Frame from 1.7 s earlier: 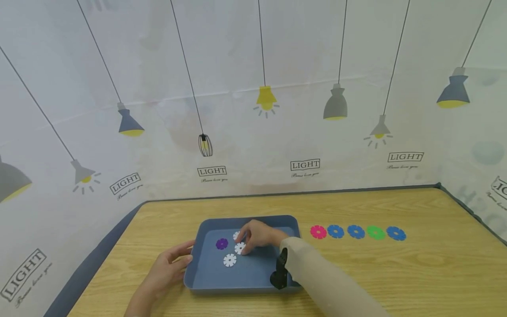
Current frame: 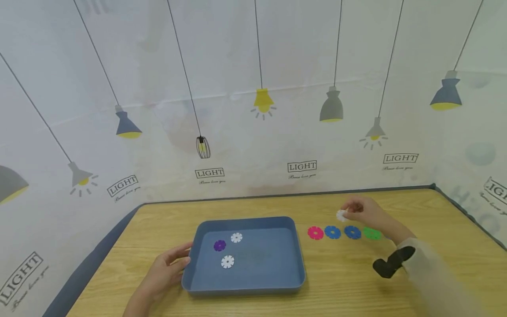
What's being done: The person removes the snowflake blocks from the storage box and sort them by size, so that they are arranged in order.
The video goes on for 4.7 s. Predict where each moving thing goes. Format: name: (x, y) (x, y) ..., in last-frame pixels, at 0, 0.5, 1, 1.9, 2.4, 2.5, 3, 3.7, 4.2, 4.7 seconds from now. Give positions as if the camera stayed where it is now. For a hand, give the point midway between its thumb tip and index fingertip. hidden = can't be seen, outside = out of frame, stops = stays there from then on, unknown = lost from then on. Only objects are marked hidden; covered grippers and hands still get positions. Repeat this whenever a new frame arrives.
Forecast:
white snowflake block: (342, 216) (395, 225) (411, 232) stops
right hand: (338, 209) (387, 217) (402, 224) (402, 226) (389, 213) (376, 208) (297, 209) (241, 241) (232, 254) (230, 254)

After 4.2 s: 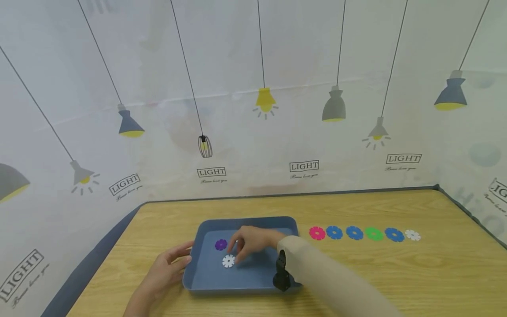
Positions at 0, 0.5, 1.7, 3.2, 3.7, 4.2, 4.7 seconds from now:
white snowflake block: (228, 261) (228, 261) (232, 260) (393, 214) (425, 228) (429, 234) (429, 234)
right hand: (234, 253) (231, 254) (235, 251) (387, 208) (420, 220) (425, 228) (425, 228)

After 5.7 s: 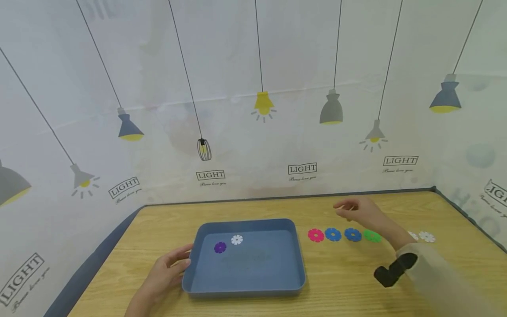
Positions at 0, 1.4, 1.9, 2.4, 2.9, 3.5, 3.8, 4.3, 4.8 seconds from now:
white snowflake block: (237, 240) (237, 240) (236, 239) (237, 238) (237, 238) (245, 237) (266, 222) (331, 210) (401, 220)
right hand: (332, 206) (237, 229) (239, 231) (236, 235) (238, 236) (245, 231) (266, 218) (327, 206) (394, 214)

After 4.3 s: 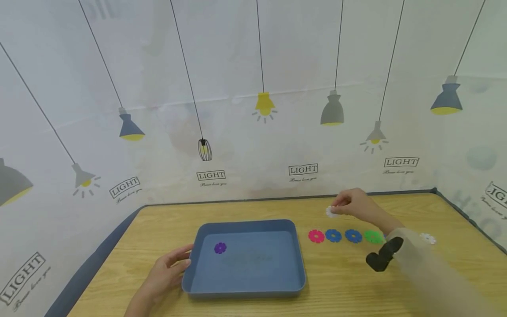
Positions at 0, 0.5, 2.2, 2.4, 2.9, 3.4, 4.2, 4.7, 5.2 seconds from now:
white snowflake block: (331, 211) (401, 221) hidden (444, 238) stops
right hand: (328, 206) (395, 215) unknown

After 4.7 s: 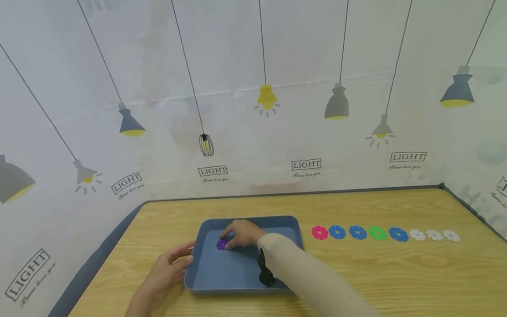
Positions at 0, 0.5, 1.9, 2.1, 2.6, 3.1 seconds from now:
purple snowflake block: (223, 244) (222, 244) (261, 214) (291, 208) (364, 214) hidden
right hand: (225, 239) (226, 240) (263, 209) (291, 204) (360, 208) unknown

